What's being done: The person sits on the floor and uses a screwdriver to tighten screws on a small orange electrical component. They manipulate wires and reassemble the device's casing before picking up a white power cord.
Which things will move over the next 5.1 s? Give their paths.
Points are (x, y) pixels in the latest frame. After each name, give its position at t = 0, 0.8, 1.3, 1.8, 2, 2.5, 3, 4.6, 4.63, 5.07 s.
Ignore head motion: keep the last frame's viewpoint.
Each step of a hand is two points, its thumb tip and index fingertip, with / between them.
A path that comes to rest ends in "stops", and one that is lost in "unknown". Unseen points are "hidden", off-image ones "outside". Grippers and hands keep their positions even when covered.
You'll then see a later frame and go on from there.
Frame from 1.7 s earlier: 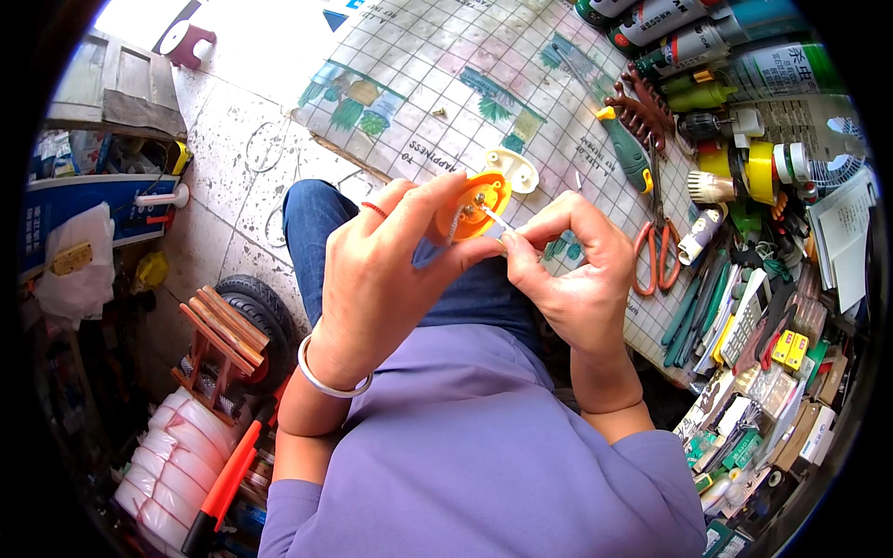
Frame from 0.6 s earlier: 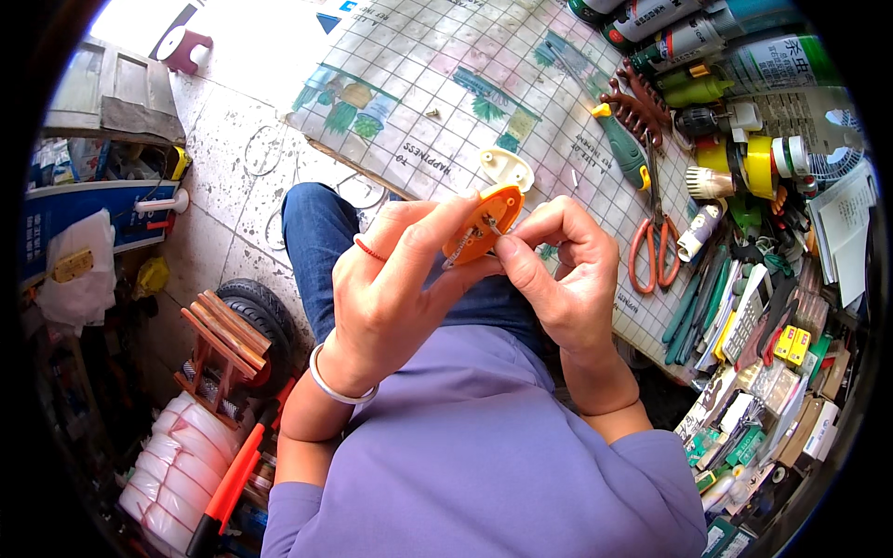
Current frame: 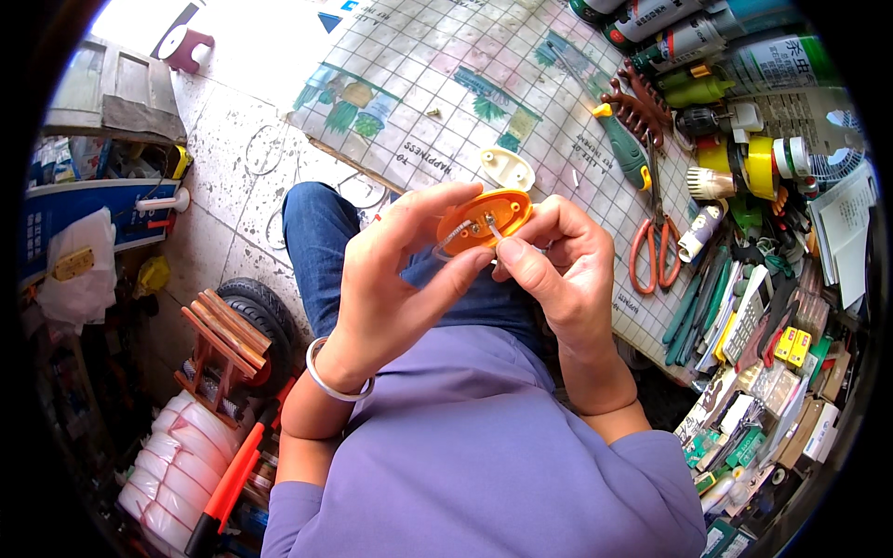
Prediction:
orange oval switch housing: (486, 223) (457, 165) (456, 146) (456, 146) (456, 146) (456, 146) (468, 156) (476, 179) stops
white power cord: (497, 234) (479, 239) (473, 237) (476, 236) (475, 236) (471, 234) (468, 234) (478, 239) stops
left hand: (484, 258)/(470, 187) (465, 194)/(447, 141) (476, 197)/(476, 168) (462, 206)/(448, 208) (467, 208)/(455, 195) (461, 210)/(441, 207) (457, 179)/(446, 152) (481, 212)/(463, 155) stops
right hand: (504, 243)/(511, 246) (502, 200)/(508, 205) (491, 200)/(493, 192) (479, 213)/(487, 199) (481, 212)/(487, 201) (481, 217)/(484, 204) (500, 190)/(506, 188) (495, 196)/(505, 202) (495, 196)/(505, 202) unknown

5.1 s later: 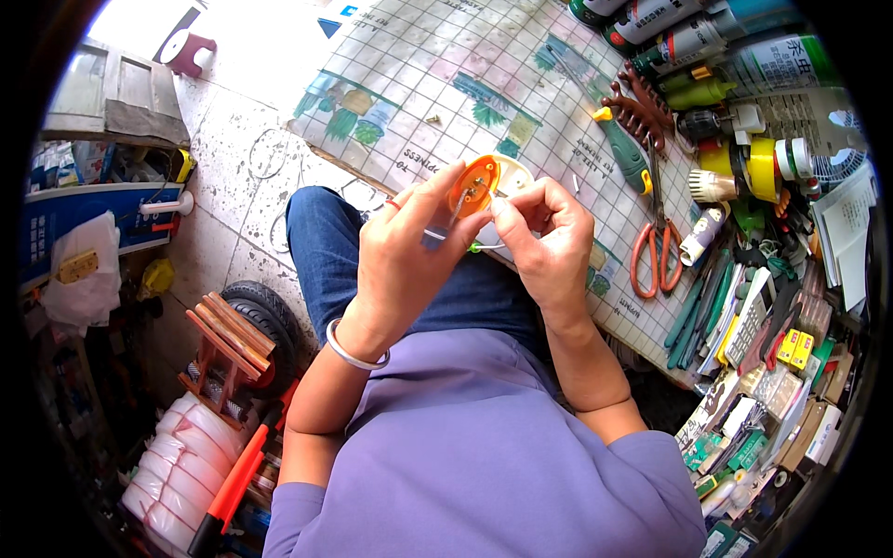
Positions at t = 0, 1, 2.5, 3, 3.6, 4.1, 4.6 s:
orange oval switch housing: (476, 186) hidden (475, 190) (481, 191) (483, 198) (464, 220) (449, 220)
white power cord: (479, 247) hidden (479, 249) (488, 243) (484, 247) (489, 254) (478, 226)

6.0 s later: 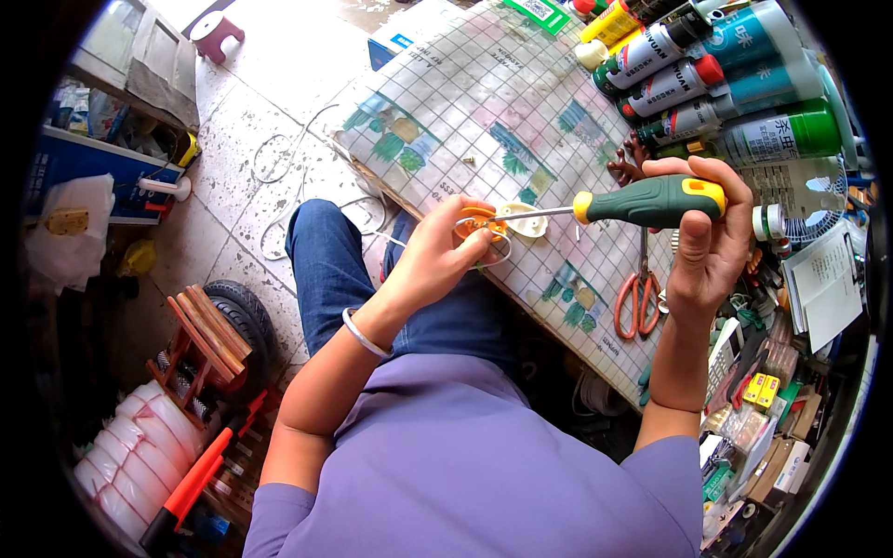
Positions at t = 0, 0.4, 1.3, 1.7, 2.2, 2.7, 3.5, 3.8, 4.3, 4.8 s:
green and yellow screwdriver: (621, 205) (617, 201) (617, 181) (620, 187) (616, 193) (613, 195) (623, 221) (624, 212) (600, 209) (606, 210)
white power cord: (497, 259) (497, 262) (496, 261) (495, 262) (497, 263) (497, 257) (482, 260) (256, 155) (370, 205) (489, 262)
right hand: (702, 219)/(700, 155) (696, 211)/(689, 145) (686, 166)/(674, 128) (697, 188)/(684, 132) (684, 190)/(679, 139) (640, 192)/(651, 159) (646, 246)/(638, 188) (629, 244)/(637, 188) (619, 245)/(626, 189) (615, 235)/(645, 178)

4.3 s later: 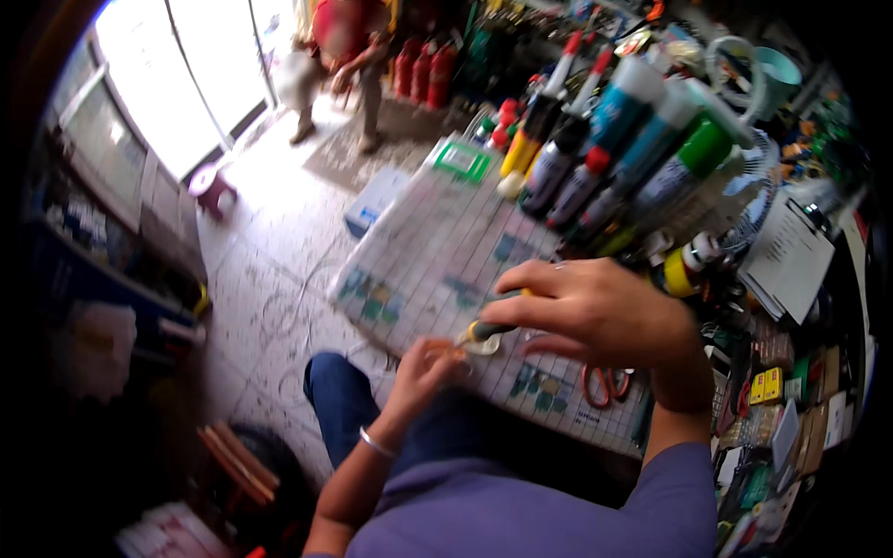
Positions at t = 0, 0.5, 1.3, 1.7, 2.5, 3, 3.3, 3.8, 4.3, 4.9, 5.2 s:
orange oval switch housing: (446, 356) (451, 350) (422, 339) (404, 350) (423, 386) (439, 398) (452, 405) (464, 404) (465, 425) (453, 390) (455, 375)
green and yellow screwdriver: (488, 328) (493, 327) (549, 316) (564, 301) stops
white power cord: (369, 349) (468, 377) (439, 375) (429, 385) (470, 389) (468, 400) (474, 405) (465, 390) (465, 395) (473, 405) (460, 393)
left hand: (454, 355)/(455, 344) (457, 353)/(458, 341) (426, 343)/(429, 325) (408, 357)/(407, 332) (431, 391)/(431, 369) (450, 408)/(447, 381) (453, 414)/(456, 391) (459, 410)/(453, 400) (462, 426)/(451, 421) (461, 404)/(450, 377) (472, 414)/(450, 358)
right hand: (521, 342)/(513, 307) (510, 338)/(519, 297) (553, 341)/(572, 324) (438, 392)/(435, 375) (466, 397)/(472, 380) (464, 410)/(471, 390) (471, 414)/(474, 393) (468, 415)/(479, 397) (468, 432)/(473, 412) (478, 394)/(476, 375) (477, 381)/(475, 362)

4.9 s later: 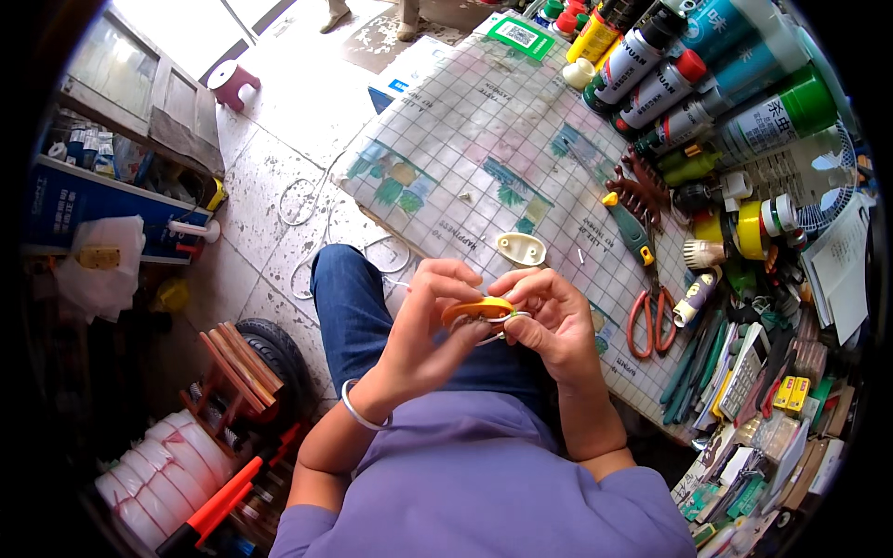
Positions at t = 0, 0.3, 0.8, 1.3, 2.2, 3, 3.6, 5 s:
orange oval switch housing: (477, 311) (481, 291) (490, 282) (496, 292) (494, 314) (510, 346) (490, 338) (483, 284)
white power cord: (500, 335) (485, 316) (471, 310) (454, 301) (455, 315) (467, 332) (378, 296) (495, 295)
left hand: (484, 331)/(475, 294) (497, 346)/(478, 268) (477, 318)/(469, 299) (450, 310)/(454, 285) (452, 319)/(450, 300) (469, 358)/(459, 344) (451, 353)/(462, 320) (473, 308)/(473, 266)
right hand: (510, 323)/(509, 296) (509, 304)/(510, 278) (513, 301)/(524, 275) (513, 308)/(530, 288) (506, 334)/(529, 310) (513, 364)/(551, 346) (503, 348)/(524, 332) (531, 283)/(535, 254)

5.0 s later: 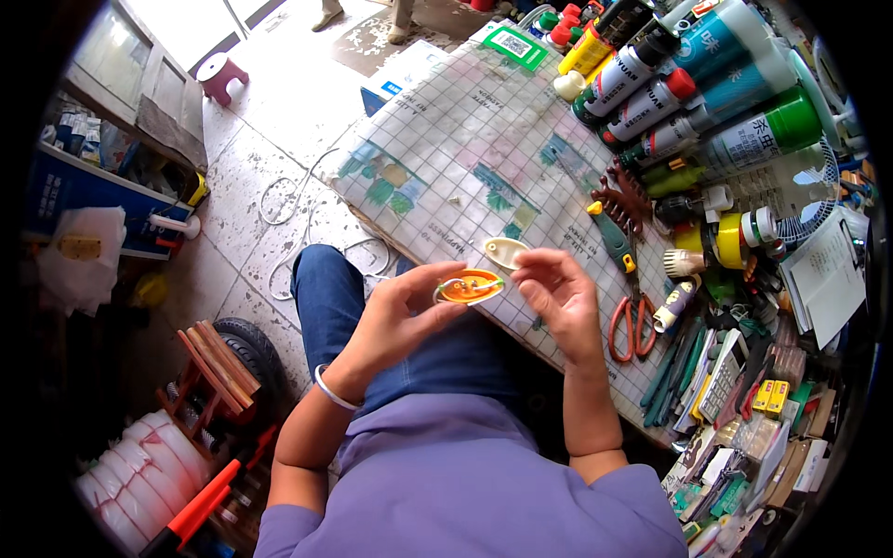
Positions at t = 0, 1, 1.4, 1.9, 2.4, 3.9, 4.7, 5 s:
cream oval switch cover: (507, 252) (537, 255) (531, 266) (526, 270) (504, 288) (472, 309) (477, 295) (475, 296)
white power cord: (481, 297) (481, 296) (479, 297) (479, 295) (444, 293) (391, 278) stops
left hand: (460, 310)/(460, 268) (463, 307)/(467, 262) (462, 306)/(466, 263) (462, 302)/(464, 260) (461, 308)/(465, 263) (455, 318)/(462, 279) (459, 296)/(468, 284) (457, 294)/(467, 288)
right hand: (518, 286)/(522, 258) (535, 276)/(541, 237) (530, 285)/(534, 243) (545, 278)/(548, 244) (510, 305)/(510, 263) (493, 315)/(497, 288) (500, 291)/(485, 280) (507, 292)/(487, 283)

